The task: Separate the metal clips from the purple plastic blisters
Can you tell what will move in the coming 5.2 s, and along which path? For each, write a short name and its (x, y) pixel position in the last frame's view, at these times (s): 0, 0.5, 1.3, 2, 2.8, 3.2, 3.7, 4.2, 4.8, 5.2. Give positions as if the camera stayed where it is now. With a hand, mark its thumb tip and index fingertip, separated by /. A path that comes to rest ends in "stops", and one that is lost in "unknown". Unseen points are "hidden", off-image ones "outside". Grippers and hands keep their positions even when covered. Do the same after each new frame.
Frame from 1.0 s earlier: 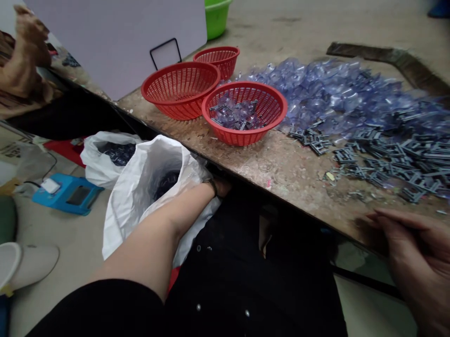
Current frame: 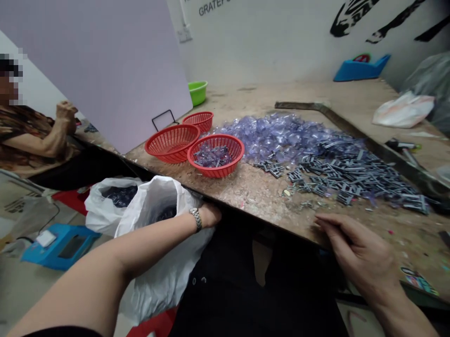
small grey metal clip: hidden hidden hidden hidden (312, 174) (321, 165) (325, 162) (330, 149) (342, 154) (339, 154)
left hand: (216, 219)/(216, 225) (232, 161)/(227, 167) (268, 153)/(265, 157) (277, 172)/(278, 175) (312, 167)/(307, 166) (324, 160)/(314, 164) (326, 155)/(315, 162) (326, 148)/(317, 157) (295, 166)/(295, 170) (295, 162)/(294, 164)
right hand: (323, 222)/(314, 219) (323, 224)/(313, 219) (318, 222)/(309, 220) (318, 222)/(308, 220) (317, 177)/(315, 176) (329, 172)/(324, 176) (331, 168)/(324, 159) (333, 152)/(328, 156) (339, 156)/(342, 161) (339, 158)/(338, 163)

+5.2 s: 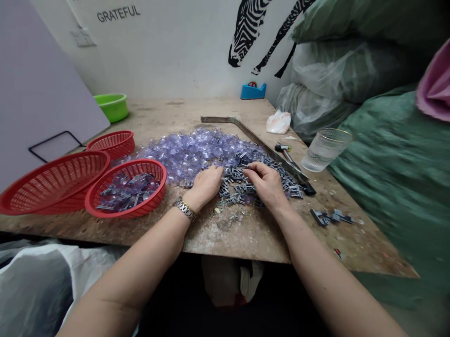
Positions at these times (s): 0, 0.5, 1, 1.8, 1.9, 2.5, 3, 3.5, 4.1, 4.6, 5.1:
small grey metal clip: (245, 167) (242, 170) (236, 174) (236, 175) (236, 173) (235, 178) stops
clear purple plastic blister: hidden (221, 171) (232, 173) (231, 175) (231, 173) (231, 177) (232, 177) (228, 176) (231, 178) stops
left hand: (219, 176)/(221, 177) (223, 177)/(222, 178) (234, 174)/(231, 175) (233, 176)/(228, 178) (231, 175)/(227, 176) (232, 175)/(227, 177) (233, 174)/(228, 179) (230, 172)/(225, 176) (231, 178)/(229, 179) (232, 180)/(230, 180) (232, 175)/(228, 178)
right hand: (245, 170)/(246, 174) (243, 173)/(244, 176) (236, 175)/(242, 178) (237, 174)/(242, 177) (238, 174)/(243, 177) (238, 178)/(239, 181) stops

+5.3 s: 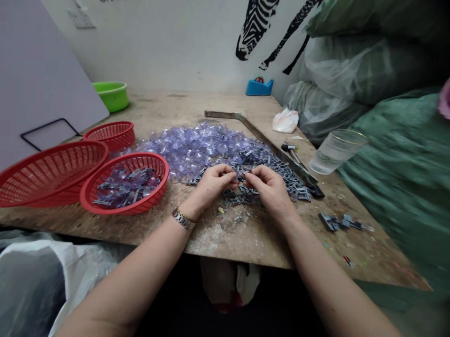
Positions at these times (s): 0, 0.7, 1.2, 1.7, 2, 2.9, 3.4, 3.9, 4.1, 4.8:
left hand: (238, 175)/(233, 178) (236, 176)/(234, 183) (238, 177)/(238, 185) (241, 177)/(239, 181) (245, 174)/(240, 179) (241, 176)/(237, 186) (242, 179)/(238, 190) (243, 177)/(242, 183) (243, 177)/(242, 178) (242, 177)/(242, 182)
right hand: (245, 174)/(251, 181) (242, 175)/(249, 182) (243, 177)/(248, 183) (246, 176)/(247, 181) (246, 175)/(246, 180) (242, 176)/(243, 175) (242, 176)/(245, 180) (245, 175)/(248, 172) (247, 175)/(249, 172) (246, 177)/(248, 177)

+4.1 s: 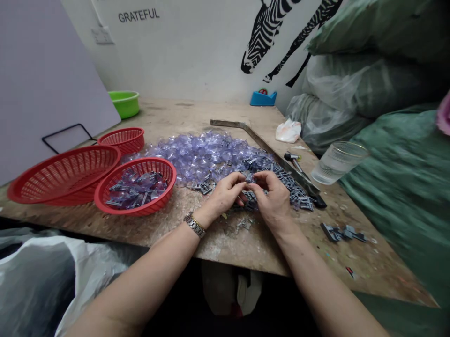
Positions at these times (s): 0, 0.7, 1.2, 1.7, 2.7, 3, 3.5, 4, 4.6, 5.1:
small grey metal clip: (250, 179) (248, 179) (172, 145) hidden hidden hidden hidden hidden hidden hidden
clear purple plastic blister: (248, 179) (248, 179) (170, 143) hidden hidden hidden hidden hidden hidden hidden
small grey metal clip: hidden hidden hidden (235, 191) (238, 187) (242, 185) (246, 181) (249, 180) (249, 180) (245, 183)
left hand: (246, 184)/(245, 185) (246, 184)/(245, 189) (174, 140)/(184, 149) (222, 168)/(222, 172) (236, 189)/(237, 192) (241, 182)/(238, 191) (243, 182)/(239, 190) (212, 168)/(213, 169) (215, 164)/(217, 168) (239, 177)/(236, 178)
right hand: (250, 183)/(252, 179) (250, 184)/(251, 184) (252, 180)/(252, 176) (236, 192)/(232, 193) (242, 188)/(239, 188) (244, 185)/(248, 189) (245, 184)/(250, 183) (246, 183)/(249, 181) (247, 183)/(247, 178) (247, 182)/(250, 183)

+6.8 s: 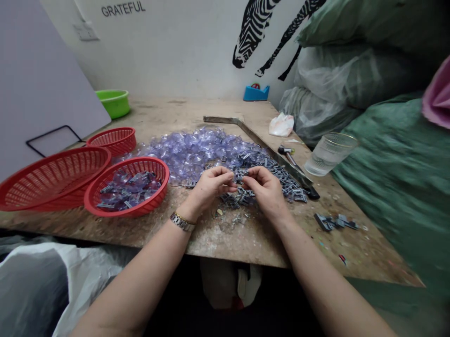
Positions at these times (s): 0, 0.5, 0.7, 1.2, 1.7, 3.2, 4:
right hand: (242, 177)/(246, 177) (243, 178)/(245, 178) (242, 179)/(244, 178) (243, 175)/(248, 176) (243, 177)/(247, 177) (242, 180)/(237, 173) (240, 182)/(235, 181)

